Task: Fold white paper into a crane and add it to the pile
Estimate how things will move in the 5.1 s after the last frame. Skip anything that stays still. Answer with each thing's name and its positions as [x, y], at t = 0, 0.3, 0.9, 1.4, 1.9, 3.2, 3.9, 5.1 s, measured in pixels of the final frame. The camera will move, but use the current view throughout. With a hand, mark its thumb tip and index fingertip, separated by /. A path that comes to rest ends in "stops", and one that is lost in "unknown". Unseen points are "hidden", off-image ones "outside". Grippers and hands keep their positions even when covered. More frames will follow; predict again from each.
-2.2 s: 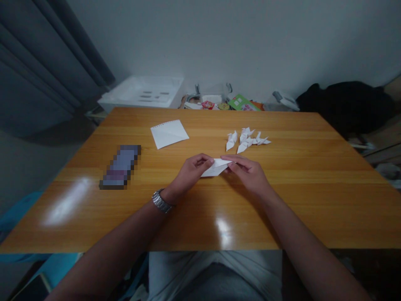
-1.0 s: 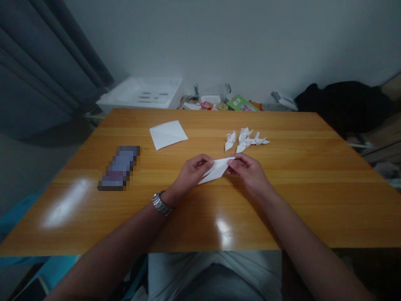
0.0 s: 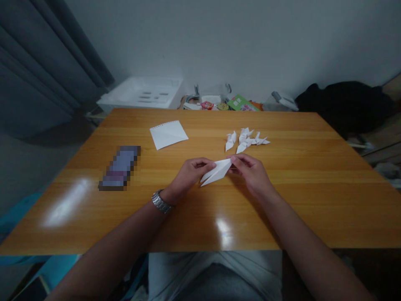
partly folded white paper crane: [218, 170] [219, 170] [217, 175] [219, 172] [221, 170] [216, 175] stops
left hand: [217, 165]/[216, 169] [217, 164]/[215, 169] [218, 168]/[217, 171] [216, 167]/[216, 171] [214, 167]/[212, 171] [214, 168]/[213, 171] [216, 170]/[215, 173] [219, 179]/[217, 173]
right hand: [231, 159]/[228, 159] [233, 157]/[227, 158] [222, 169]/[220, 171] [224, 167]/[222, 169] [228, 163]/[226, 166] [226, 166]/[225, 169] [227, 165]/[227, 170] [225, 167]/[223, 173]

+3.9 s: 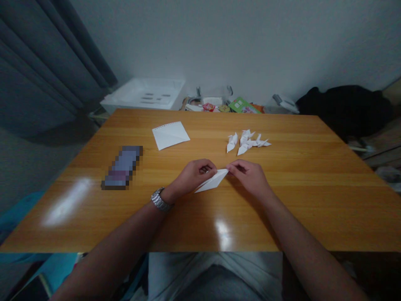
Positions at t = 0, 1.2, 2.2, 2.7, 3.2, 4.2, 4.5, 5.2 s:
partly folded white paper crane: [216, 179] [217, 177] [217, 175] [219, 171] [217, 165] [214, 169] stops
left hand: [217, 171]/[216, 173] [220, 180]/[218, 174] [219, 178]/[218, 173] [219, 178]/[217, 172] [211, 163]/[208, 165] [212, 177]/[215, 169] [210, 180]/[215, 169] [206, 186]/[206, 172]
right hand: [228, 167]/[227, 171] [226, 168]/[224, 174] [235, 158]/[231, 171] [229, 163]/[228, 169] [229, 163]/[229, 167] [212, 182]/[213, 164] [213, 180]/[213, 164] [210, 183]/[213, 163]

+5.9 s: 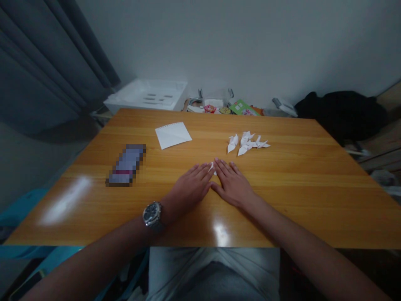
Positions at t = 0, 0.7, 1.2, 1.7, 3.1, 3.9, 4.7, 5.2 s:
left hand: [210, 185]/[214, 171] [211, 186]/[215, 174] [210, 187]/[213, 178] [205, 186]/[206, 172] [211, 183]/[215, 170] [213, 176]/[214, 171] [214, 175]/[213, 173] [212, 174]/[211, 175]
right hand: [210, 183]/[213, 164] [225, 180]/[226, 163] [210, 180]/[211, 162] [210, 182]/[211, 163] [223, 179]/[223, 162] [217, 173]/[215, 172] [217, 174]/[216, 174] [217, 173]/[216, 176]

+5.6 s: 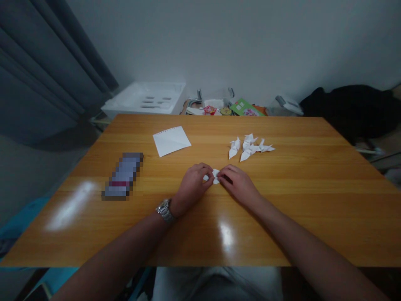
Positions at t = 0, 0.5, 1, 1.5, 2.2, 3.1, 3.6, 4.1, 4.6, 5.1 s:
left hand: [212, 176]/[213, 178] [213, 176]/[214, 177] [213, 187]/[217, 179] [208, 186]/[213, 180] [213, 193]/[217, 178] [208, 183]/[213, 181] [214, 187]/[215, 181] [216, 187]/[217, 184] [215, 181]/[214, 183] [214, 179]/[213, 179]
right hand: [219, 177]/[218, 179] [220, 180]/[219, 183] [220, 187]/[216, 180] [223, 186]/[216, 180] [223, 195]/[219, 180] [223, 186]/[216, 182] [220, 186]/[216, 183] [219, 185]/[217, 184] [219, 183]/[217, 184] [219, 182]/[216, 183]

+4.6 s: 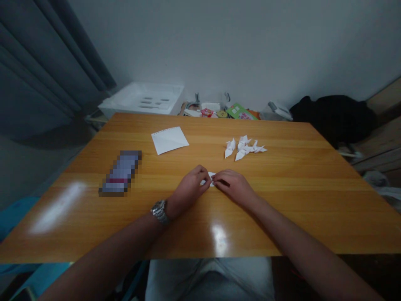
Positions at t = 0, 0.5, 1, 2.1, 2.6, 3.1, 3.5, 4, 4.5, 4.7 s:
left hand: [210, 181]/[210, 182] [210, 178]/[209, 178] [208, 189]/[211, 184] [207, 192]/[209, 184] [207, 192]/[209, 184] [208, 191]/[213, 183] [207, 185]/[210, 183] [210, 185]/[210, 183] [210, 183]/[210, 181] [210, 179]/[208, 180]
right hand: [215, 183]/[213, 183] [215, 181]/[212, 182] [216, 186]/[208, 183] [223, 187]/[215, 185] [223, 188]/[215, 186] [221, 186]/[215, 185] [218, 185]/[214, 185] [218, 186]/[214, 184] [218, 181]/[215, 181] [218, 179]/[217, 180]

